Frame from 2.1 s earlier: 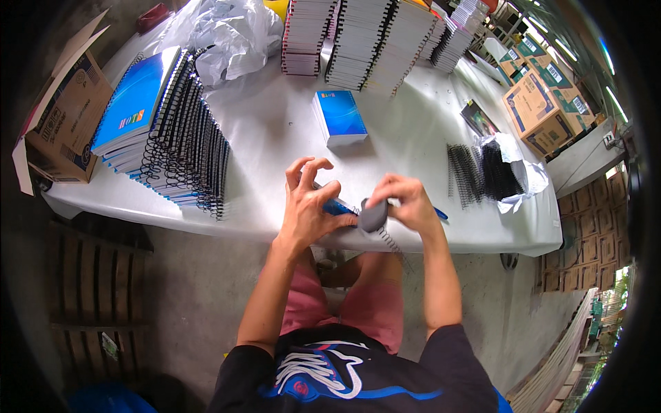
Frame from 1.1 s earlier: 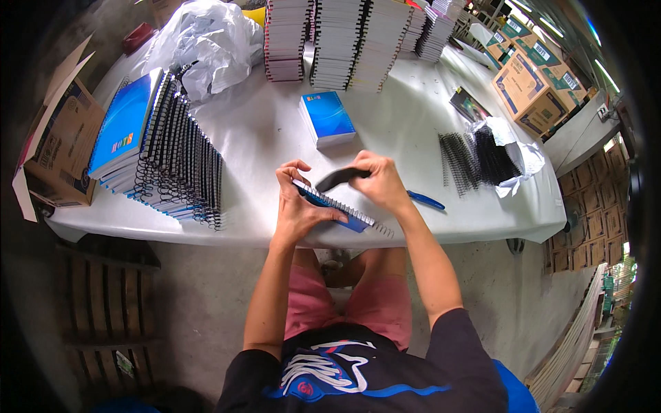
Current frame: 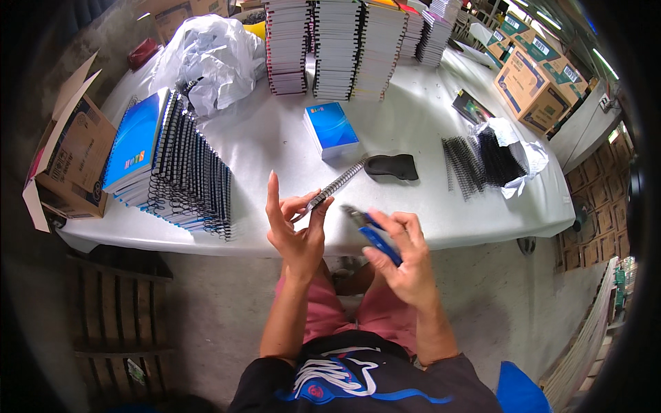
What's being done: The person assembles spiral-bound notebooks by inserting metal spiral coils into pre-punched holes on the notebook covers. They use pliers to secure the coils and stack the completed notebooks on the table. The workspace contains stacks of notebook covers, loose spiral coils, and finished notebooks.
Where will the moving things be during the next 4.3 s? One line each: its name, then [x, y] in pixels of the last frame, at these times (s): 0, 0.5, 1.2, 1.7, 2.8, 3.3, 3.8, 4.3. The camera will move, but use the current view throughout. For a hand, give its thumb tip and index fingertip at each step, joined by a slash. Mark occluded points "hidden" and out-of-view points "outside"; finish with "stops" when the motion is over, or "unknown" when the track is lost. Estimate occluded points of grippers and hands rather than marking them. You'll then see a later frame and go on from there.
blue-handled pliers: [373, 233] [345, 251] [412, 197] stops
blue notebook: [328, 194] [325, 183] [340, 184] [234, 31] [135, 139] stops
blue notebook: [332, 126] [332, 126] [332, 126] [332, 126] [332, 126] [344, 126] [337, 201] [330, 201]
black spiral coil: [337, 184] [333, 181] [336, 160] [235, 45] [159, 129] stops
left hand: [328, 201]/[271, 173] [321, 206]/[278, 192] [276, 203]/[266, 175] [65, 214]/[44, 199] [97, 224]/[84, 206] [330, 184]/[317, 156] [356, 199]/[353, 176] [360, 216]/[345, 190]
right hand: [365, 254]/[374, 212] [364, 252]/[338, 242] [370, 198]/[370, 168] outside [288, 79]/[303, 64] [352, 130]/[369, 119] [385, 205]/[378, 166] [467, 147]/[462, 133]

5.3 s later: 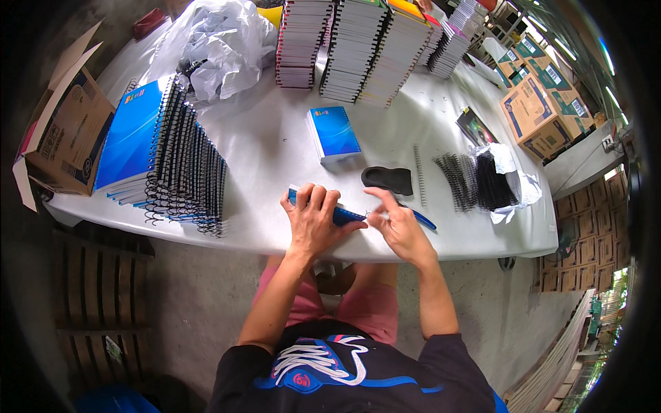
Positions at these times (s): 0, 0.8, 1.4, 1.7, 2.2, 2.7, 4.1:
black rubber pad: [387, 181] [387, 181] [375, 232] [370, 230] [347, 204] [339, 239] [405, 189]
blue-handled pliers: [421, 219] [421, 219] [421, 219] [421, 219] [421, 219] [421, 219] [381, 233]
blue notebook: [327, 208] [324, 212] [326, 216] [327, 214] [332, 217] [333, 233] [328, 202]
black spiral coil: [382, 215] [379, 222] [390, 247] [386, 240] [361, 228] [355, 244] [337, 193]
left hand: [361, 224]/[337, 200] [348, 222]/[323, 202] [348, 227]/[321, 210] [348, 230]/[321, 211] [346, 223]/[314, 188] [348, 236]/[308, 204] [318, 208]/[259, 180]
right hand: [369, 213]/[367, 207] [379, 198]/[374, 190] [373, 215]/[362, 209] [369, 217]/[356, 209] [365, 202]/[354, 193] [360, 217]/[350, 210] [376, 238]/[387, 216]

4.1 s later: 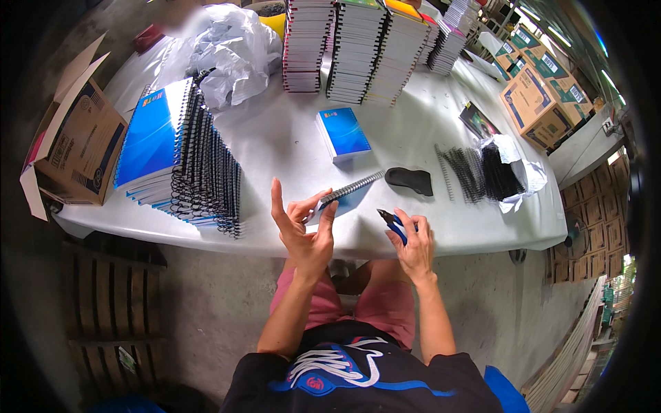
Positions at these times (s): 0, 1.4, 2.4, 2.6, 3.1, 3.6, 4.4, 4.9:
blue-handled pliers: [395, 225] [437, 218] stops
blue notebook: [343, 197] [345, 199] [147, 133] stops
blue notebook: [344, 132] [344, 132] [344, 132] [344, 132] [346, 130] [353, 198] [337, 205] [337, 201]
black spiral coil: [351, 188] [346, 176] [117, 147] [124, 133] stops
black spiral coil: hidden hidden hidden hidden hidden [443, 162] [392, 200] [399, 209]
left hand: [333, 205]/[275, 180] [282, 216]/[268, 198] [128, 176]/[111, 152] [92, 228]/[74, 206] [324, 241]/[301, 217] [382, 214]/[366, 197] [367, 213]/[345, 198] [370, 212]/[345, 197]
right hand: [389, 232]/[398, 210] [377, 201]/[383, 160] [192, 53]/[193, 57] [324, 97]/[346, 81] [359, 149]/[374, 137] [428, 168]/[435, 155] [393, 204]/[387, 195] [386, 210]/[382, 205]

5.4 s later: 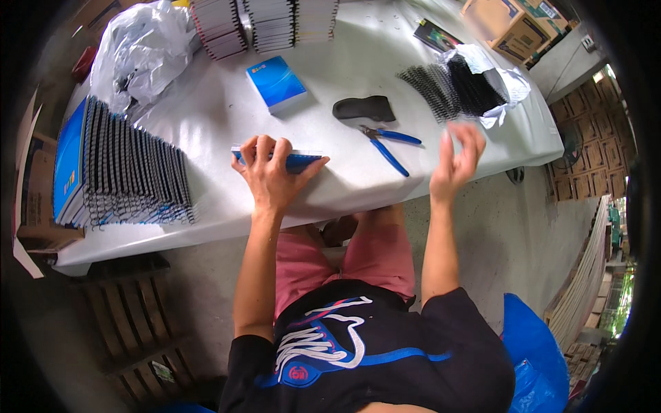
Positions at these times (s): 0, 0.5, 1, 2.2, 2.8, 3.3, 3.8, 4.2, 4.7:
black rubber pad: [364, 108] [364, 108] [364, 108] [364, 108] [364, 108] [366, 99] [339, 142] [322, 161] [303, 144]
black spiral coil: hidden hidden [429, 80] [353, 159] [360, 156] [362, 179] [354, 177] [345, 176] [323, 170]
left hand: [323, 158]/[288, 153] [323, 154]/[289, 147] [332, 162]/[299, 152] [333, 159]/[306, 148] [339, 163]/[305, 146] [329, 178]/[294, 166] [328, 179]/[296, 168] [324, 176]/[290, 158] [321, 174]/[268, 145]
right hand: [416, 148]/[419, 135] [377, 243]/[364, 229] [430, 89]/[440, 86] [344, 153]/[337, 150] [345, 150]/[334, 149] [378, 107]/[369, 97] [350, 149]/[336, 143] [337, 149]/[325, 141] [322, 146]/[309, 136]

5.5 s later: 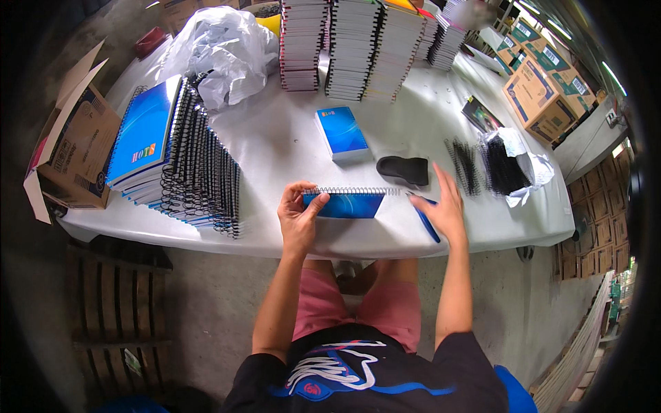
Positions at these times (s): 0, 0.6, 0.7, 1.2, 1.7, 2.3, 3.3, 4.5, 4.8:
blue-handled pliers: [424, 215] [356, 222] [351, 221] [371, 222] [438, 215] stops
blue notebook: [344, 204] [333, 190] [331, 188] [332, 186] [366, 196] [236, 15] [143, 128] stops
blue notebook: [342, 130] [342, 130] [342, 130] [342, 130] [342, 130] [342, 130] [342, 130] [342, 202] [334, 196]
black spiral coil: [353, 191] [343, 181] [339, 179] [337, 174] [372, 165] [247, 12] [170, 123] stops
left hand: [328, 196]/[310, 182] [326, 200]/[265, 173] [324, 201]/[265, 174] [319, 195]/[269, 175] [313, 209]/[306, 194] [130, 182]/[102, 164] [100, 217]/[85, 191] [382, 216]/[356, 194] [372, 206]/[351, 192]
right hand: [413, 200]/[428, 170] [349, 244]/[349, 213] [345, 241]/[344, 212] [371, 229]/[366, 209] [386, 201]/[394, 168] outside [280, 58]/[291, 40] [456, 162]/[470, 145] [476, 158]/[477, 141]

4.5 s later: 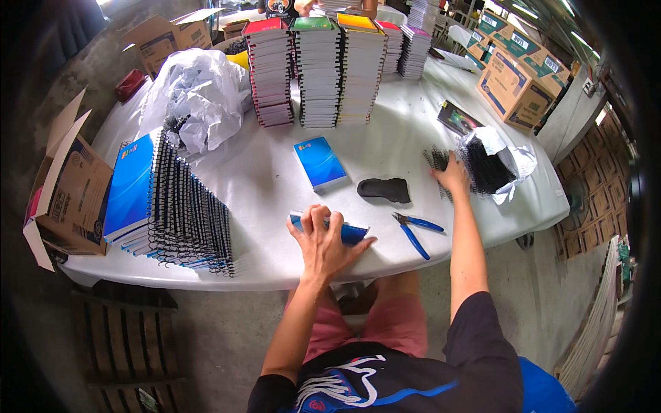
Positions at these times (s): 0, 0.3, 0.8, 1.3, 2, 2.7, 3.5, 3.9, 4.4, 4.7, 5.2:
black rubber pad: [384, 190] [384, 190] [384, 190] [384, 190] [384, 190] [368, 249] [335, 253] [318, 256] [354, 194] stops
blue-handled pliers: [414, 229] [414, 229] [414, 229] [414, 229] [414, 229] [414, 229] [414, 229] [414, 229] [414, 229] [410, 226] [315, 266]
blue notebook: [329, 228] [320, 224] [319, 239] [323, 239] [327, 241] [337, 245] [329, 245] [338, 249] [339, 242] [332, 235] [313, 230]
black spiral coil: [439, 170] [447, 171] [380, 234] [380, 236] [381, 241] [396, 257] [373, 255] [356, 255] [344, 236] [336, 224] [315, 219]
left hand: [367, 238]/[338, 221] [356, 230]/[333, 220] [353, 243]/[330, 238] [356, 244]/[342, 230] [357, 247]/[327, 239] [356, 253]/[325, 241] [350, 253]/[309, 226] [345, 256]/[295, 230] [318, 232]/[297, 228] [312, 234]/[265, 215] [306, 243]/[247, 232]
right hand: [436, 170]/[447, 151] [455, 163]/[453, 146] [371, 238]/[367, 228] [370, 242]/[368, 234] [375, 227]/[365, 212] [373, 242]/[364, 238] [358, 229]/[344, 222] [337, 241]/[324, 235] [375, 198]/[374, 176] [408, 233]/[417, 212] [327, 275]/[318, 251]

